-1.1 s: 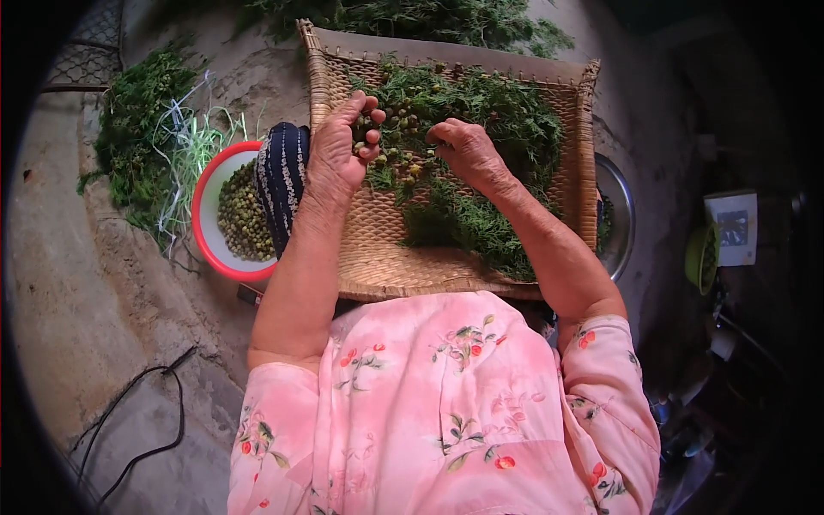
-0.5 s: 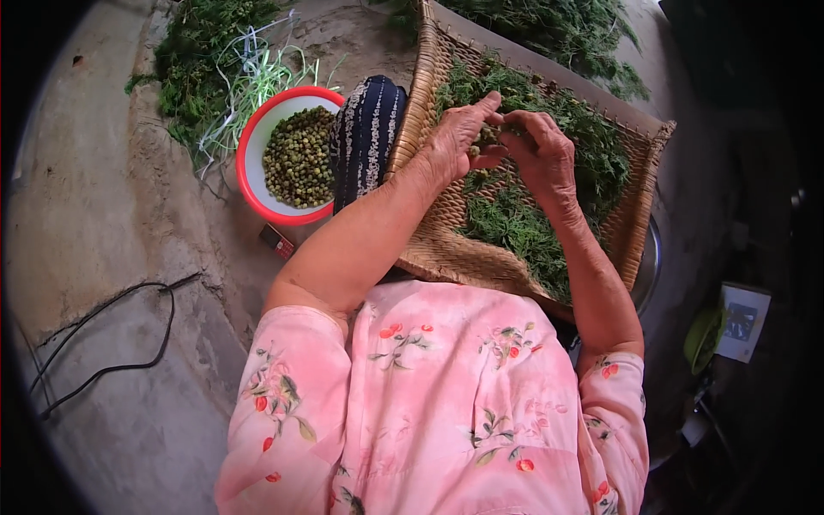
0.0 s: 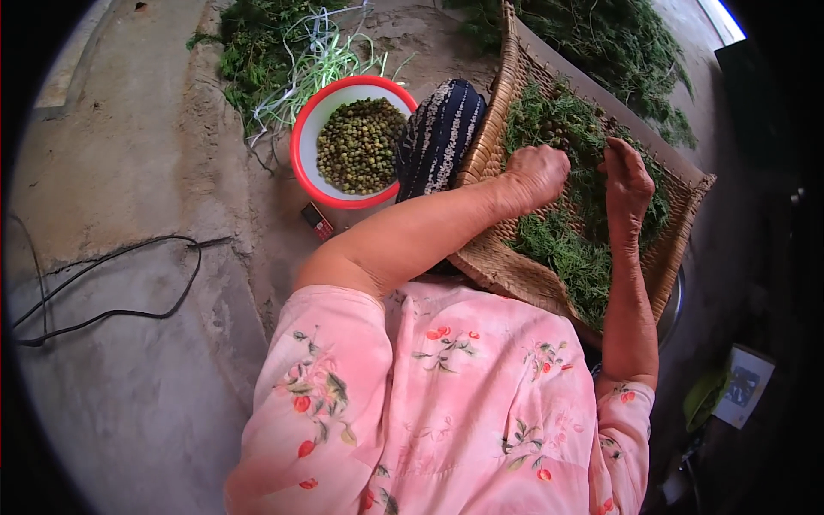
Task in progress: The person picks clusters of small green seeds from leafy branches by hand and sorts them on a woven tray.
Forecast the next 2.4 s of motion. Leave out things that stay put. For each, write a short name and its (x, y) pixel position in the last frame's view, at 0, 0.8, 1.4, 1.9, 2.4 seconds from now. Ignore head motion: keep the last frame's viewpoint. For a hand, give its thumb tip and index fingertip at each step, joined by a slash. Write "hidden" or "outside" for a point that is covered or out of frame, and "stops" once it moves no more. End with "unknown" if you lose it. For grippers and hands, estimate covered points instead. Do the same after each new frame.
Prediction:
left hand: (556, 179)/(556, 178) (574, 317)/(574, 310) (608, 354)/(601, 360) (608, 336)/(605, 338) (611, 177)/(609, 165)
right hand: (609, 151)/(611, 139) (601, 125)/(554, 58) (523, 126)/(397, 188) (622, 106)/(508, 101) (674, 166)/(605, 118)

